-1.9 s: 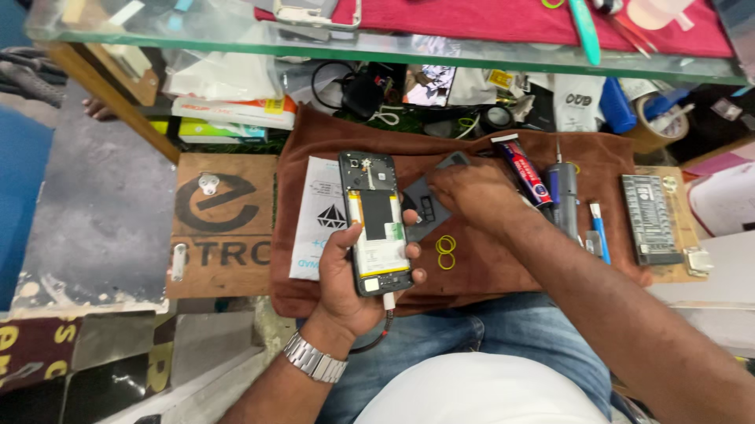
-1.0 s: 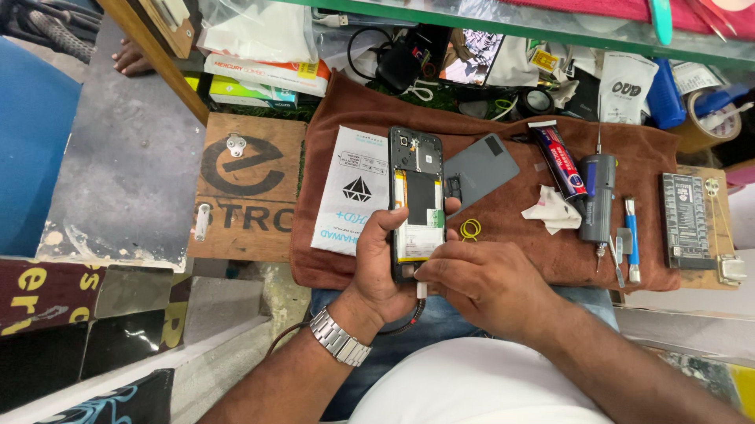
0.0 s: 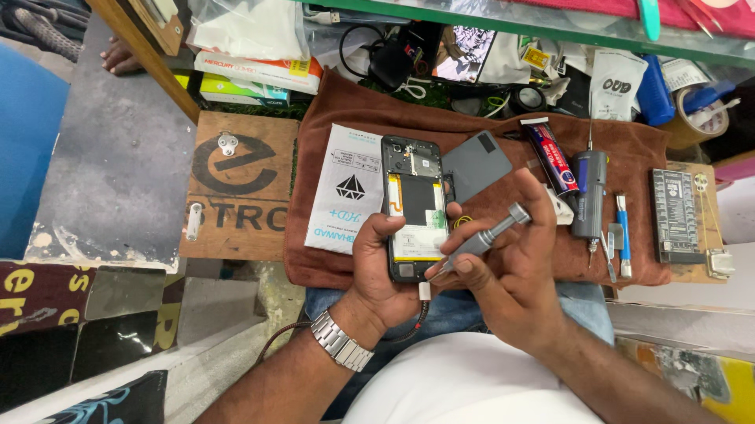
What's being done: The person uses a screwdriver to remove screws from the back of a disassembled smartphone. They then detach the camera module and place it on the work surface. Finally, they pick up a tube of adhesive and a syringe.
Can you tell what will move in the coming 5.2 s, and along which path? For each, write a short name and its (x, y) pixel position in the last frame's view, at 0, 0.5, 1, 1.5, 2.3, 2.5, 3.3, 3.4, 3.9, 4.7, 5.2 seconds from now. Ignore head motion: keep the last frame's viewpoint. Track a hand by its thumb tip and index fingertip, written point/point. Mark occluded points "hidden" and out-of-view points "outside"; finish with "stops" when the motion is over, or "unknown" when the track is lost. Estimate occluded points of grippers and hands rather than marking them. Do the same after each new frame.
opened smartphone with exposed battery: (415, 208) (414, 208) (418, 209) (418, 209) (411, 207) (405, 208) (398, 201) (403, 203) (393, 198) (386, 195) (397, 200)
grey precision screwdriver: (478, 243) (473, 252) (465, 281) (467, 282) (457, 276) (514, 186) (495, 171) (493, 176) (481, 203) (469, 251) (475, 245)
left hand: (394, 213)/(452, 205) (398, 218)/(450, 208) (411, 228)/(444, 207) (413, 235)/(446, 209) (405, 227)/(446, 206) (398, 229)/(425, 198) (391, 214)/(420, 187) (391, 208)/(424, 186) (365, 190)/(415, 175) (361, 191)/(409, 180) (378, 202)/(418, 182)
right hand: (462, 263)/(520, 179) (448, 270)/(493, 215) (486, 294)/(467, 249) (479, 291)/(466, 240) (469, 281)/(467, 241) (497, 194)/(496, 165) (477, 172)/(481, 163) (464, 176)/(464, 168) (462, 203)/(462, 199) (437, 252)/(432, 241) (434, 250)/(438, 246)

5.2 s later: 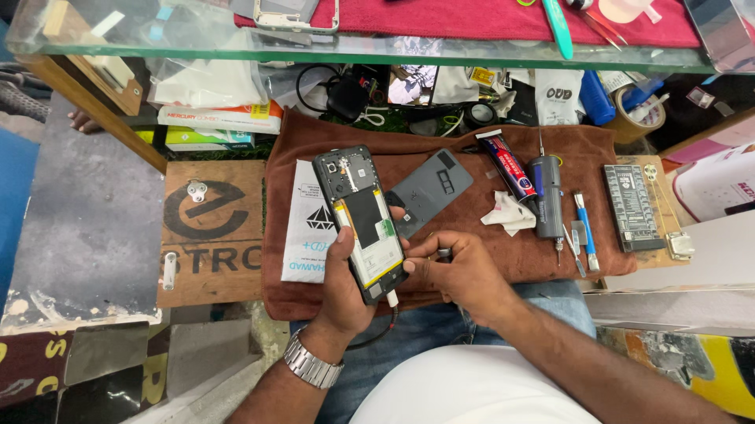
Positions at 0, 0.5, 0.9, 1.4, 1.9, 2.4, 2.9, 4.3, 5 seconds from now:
opened smartphone with exposed battery: (361, 223) (345, 219) (342, 221) (341, 224) (353, 226) (352, 226) (354, 226) (350, 222) (359, 223)
grey precision screwdriver: (445, 256) (456, 233) (432, 257) (422, 261) (413, 270) (424, 265) (421, 271) hidden hidden
left hand: (341, 228)/(380, 203) (318, 212)/(363, 197) (328, 222)/(359, 196) (335, 232)/(361, 195) (351, 237)/(371, 198) (348, 236)/(370, 203) (349, 234)/(371, 201) (333, 227)/(376, 207) (347, 223)/(392, 226)
right hand: (408, 265)/(411, 261) (483, 210)/(471, 219) (433, 268)/(455, 253) (425, 271)/(442, 260) (423, 284)/(422, 268) (441, 273)/(425, 230) (435, 279)/(424, 237) (376, 280)/(364, 272) (372, 281)/(359, 276)

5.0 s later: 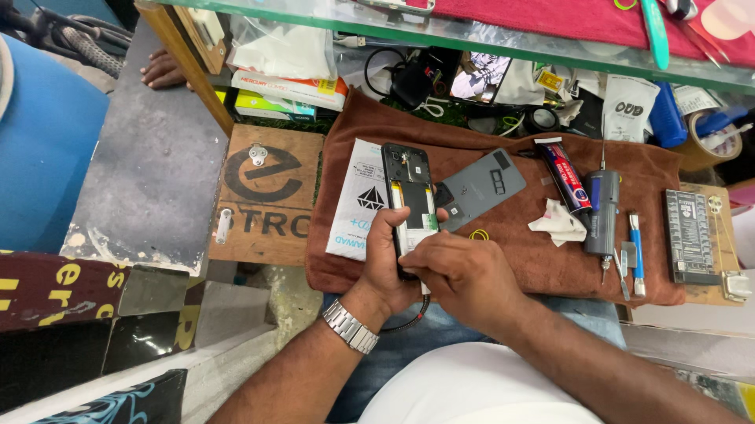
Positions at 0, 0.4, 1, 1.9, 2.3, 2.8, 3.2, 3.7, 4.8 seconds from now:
grey precision screwdriver: hidden (448, 255) (472, 234) (438, 236) (428, 274) (440, 275) (439, 272) (514, 187) hidden
left hand: (399, 208)/(442, 218) (405, 215)/(446, 220) (390, 204)/(439, 185) (396, 211)/(446, 206) (396, 212)/(434, 222) (409, 218)/(443, 225) (402, 218)/(433, 199) (394, 211)/(420, 198) (390, 209)/(429, 184)
right hand: (417, 268)/(405, 261) (413, 269)/(414, 261) (475, 223)/(499, 190) (433, 246)/(464, 196) (449, 282)/(439, 254) (455, 280)/(438, 247) (456, 287)/(439, 243) (501, 194)/(498, 174) (474, 190)/(480, 184)

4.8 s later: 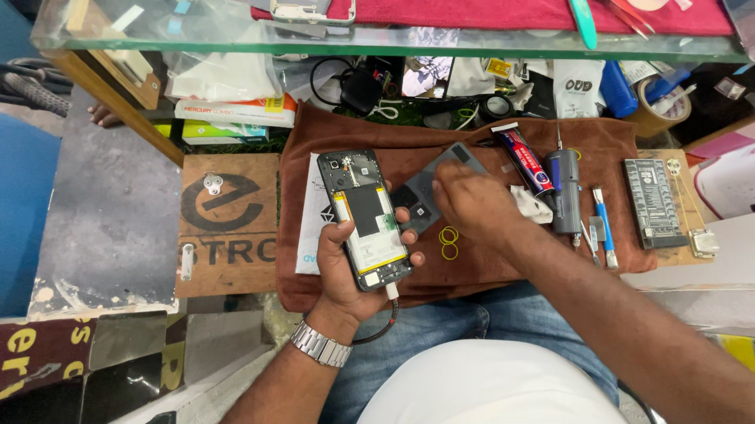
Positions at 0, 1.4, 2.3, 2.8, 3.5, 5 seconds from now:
grey precision screwdriver: hidden hidden (449, 285) (432, 291) (439, 282) (440, 261)
right hand: (437, 186)/(442, 179) (428, 287)/(405, 274) (418, 279)/(414, 265) (414, 289)/(410, 272) (419, 286)/(409, 271) (439, 273)/(461, 240)

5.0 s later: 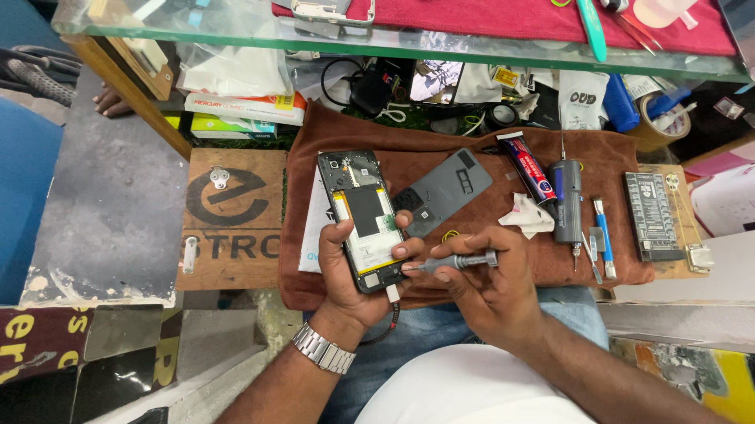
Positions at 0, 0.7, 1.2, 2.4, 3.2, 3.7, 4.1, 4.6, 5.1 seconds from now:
opened smartphone with exposed battery: (362, 220) (360, 220) (369, 219) (373, 218) (360, 213) (365, 211) (374, 207) (357, 212) (364, 212)
grey precision screwdriver: (446, 263) (444, 269) (439, 279) (499, 206) (420, 284) (409, 288) (423, 263) (426, 267) (415, 286)
left hand: (344, 223)/(385, 193) (344, 223)/(385, 199) (362, 231)/(393, 198) (364, 225)/(396, 194) (347, 215)/(389, 205) (358, 216)/(397, 222) (378, 224)/(403, 223) (344, 216)/(380, 193) (354, 220)/(390, 202)
right hand: (444, 275)/(467, 243) (442, 280)/(461, 257) (445, 287)/(434, 249) (474, 211)/(473, 196) (390, 288)/(384, 275) (389, 290)/(376, 280) (385, 288)/(389, 284) (395, 269)/(392, 274) (384, 293)/(388, 285)

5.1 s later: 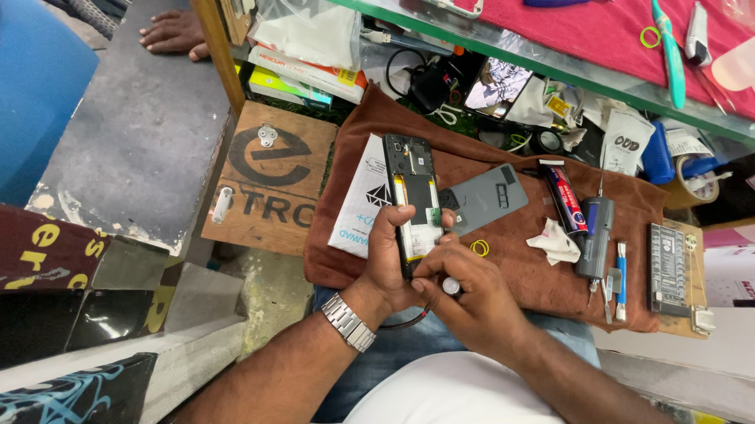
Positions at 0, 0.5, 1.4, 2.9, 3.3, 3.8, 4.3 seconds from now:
grey precision screwdriver: (451, 286) hidden hidden (454, 240) (458, 242) (456, 251) (451, 278)
left hand: (405, 209)/(438, 200) (409, 208)/(442, 213) (407, 208)/(440, 190) (398, 199)/(440, 191) (399, 208)/(443, 220) (403, 199)/(449, 213) (407, 208)/(439, 201)
right hand: (418, 286)/(424, 279) (429, 292)/(417, 272) (423, 295)/(415, 274) (440, 254)/(489, 184) (442, 255)/(495, 191) (437, 271)/(491, 207) (478, 281)/(450, 238)

